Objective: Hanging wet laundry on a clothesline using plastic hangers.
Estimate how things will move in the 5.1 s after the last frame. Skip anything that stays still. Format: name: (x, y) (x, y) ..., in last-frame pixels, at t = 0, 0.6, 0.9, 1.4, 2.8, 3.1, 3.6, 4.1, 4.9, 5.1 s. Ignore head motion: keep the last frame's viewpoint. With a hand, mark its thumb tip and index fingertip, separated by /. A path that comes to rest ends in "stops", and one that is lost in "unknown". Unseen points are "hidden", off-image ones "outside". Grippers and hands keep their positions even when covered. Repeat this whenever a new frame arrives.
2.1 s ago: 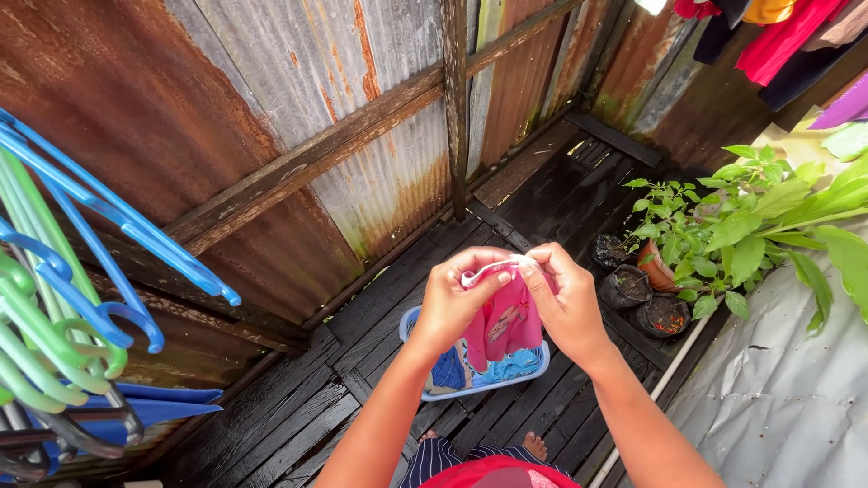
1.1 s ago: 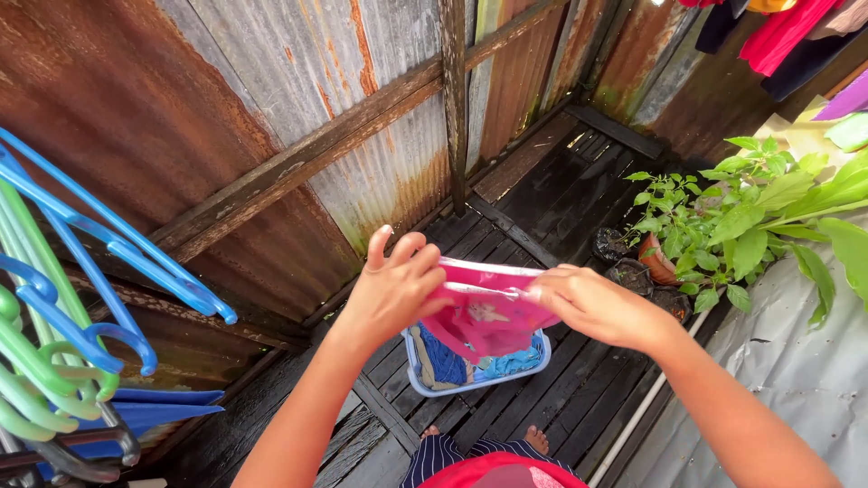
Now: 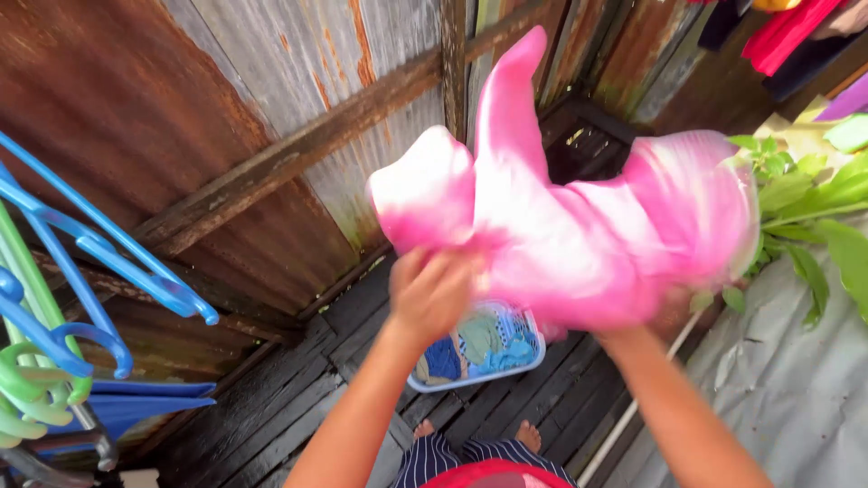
pink child's T-shirt with bunny print: (556, 237) (504, 352) (482, 262) (452, 318) (414, 340) (453, 308) (582, 285) (535, 280) (529, 300) (526, 306)
blue plastic hanger with heart: (92, 237) (92, 237) (92, 237) (92, 237) (387, 96) (666, 137) (698, 181) (622, 218) (572, 254) (563, 258)
left hand: (453, 264)/(473, 243) (448, 273)/(454, 265) (432, 270)/(442, 269) (417, 276)/(433, 285) (418, 289)/(424, 301) (459, 242)/(472, 263) (591, 164)/(607, 192) (461, 176)/(496, 144) (487, 237)/(490, 236) (490, 250)/(492, 248)
right hand: (584, 258)/(588, 250) (548, 271)/(548, 267) (562, 261)/(541, 264) (496, 251)/(477, 249) (429, 32)/(436, 25) (704, 185)/(698, 168) (740, 218)/(728, 200) (672, 219)/(648, 211) (602, 269)/(603, 270) (593, 273)/(590, 279)

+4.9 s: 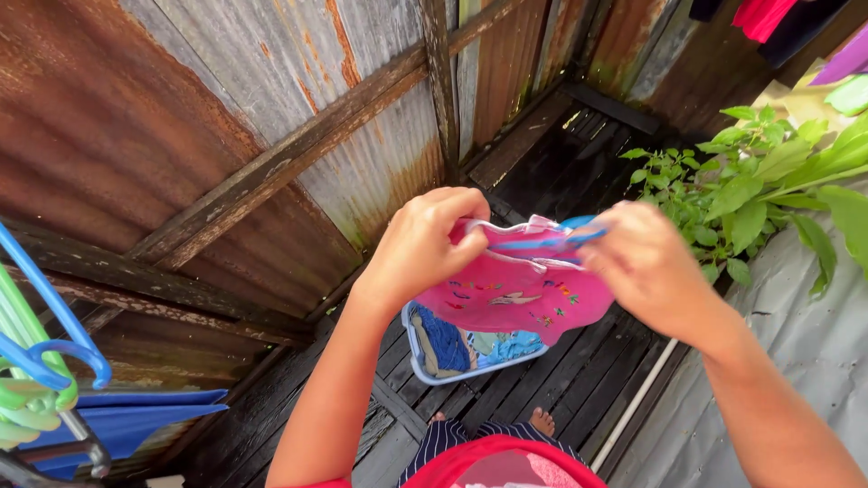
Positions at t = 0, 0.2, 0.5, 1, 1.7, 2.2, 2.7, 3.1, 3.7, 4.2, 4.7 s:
pink child's T-shirt with bunny print: (513, 291) (511, 298) (522, 302) (526, 276) (525, 277) (561, 262) (662, 207) (718, 139) (649, 10) (621, 36) (637, 41)
blue plastic hanger with heart: (556, 243) (547, 247) (546, 247) (528, 223) (526, 209) (566, 183) (730, 81) outside outside outside outside
left hand: (466, 233)/(468, 232) (471, 246)/(473, 244) (487, 246)/(489, 246) (481, 224)/(490, 210) (482, 204)/(486, 189) (526, 173)/(525, 163) (595, 89)/(594, 74) (595, 29)/outside (497, 20)/(500, 35) (482, 69)/(479, 56) (458, 70)/(473, 80)
right hand: (583, 256)/(585, 256) (573, 261)/(572, 267) (577, 248)/(562, 246) (632, 227)/(612, 205) (653, 220)/(665, 201) (662, 194)/(664, 185) (788, 100)/(786, 91) outside outside outside outside

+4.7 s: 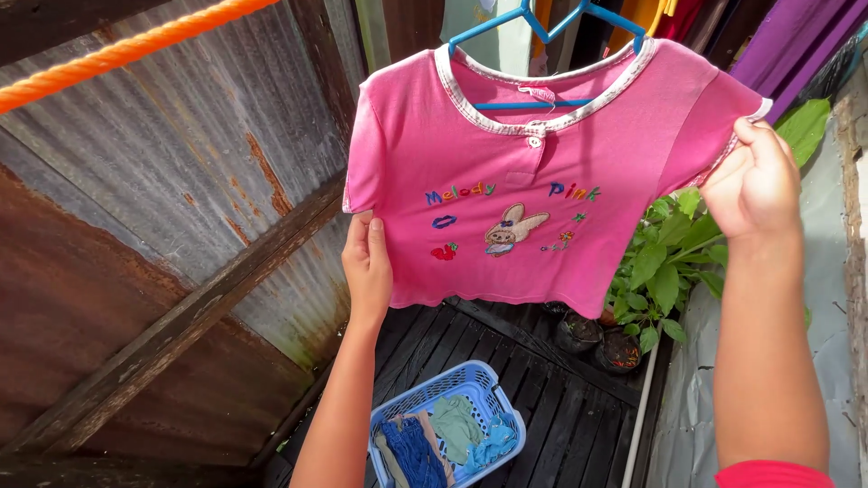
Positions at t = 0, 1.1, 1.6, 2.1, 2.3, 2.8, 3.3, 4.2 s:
pink child's T-shirt with bunny print: (522, 187) (513, 196) (513, 213) (514, 207) (510, 195) (510, 185) (512, 193) (510, 196)
left hand: (374, 222)/(389, 226) (391, 315)/(395, 312) (389, 327)/(388, 328) (394, 334)/(391, 334) (401, 329)/(390, 294) (354, 204)/(349, 236) (368, 229)/(375, 230) (386, 306)/(399, 301)
right hand: (735, 124)/(720, 108) (606, 297)/(609, 294) (612, 307)/(612, 302) (611, 307)/(608, 304) (623, 282)/(611, 268) (672, 182)/(662, 178) (677, 197)/(670, 206) (600, 290)/(603, 285)

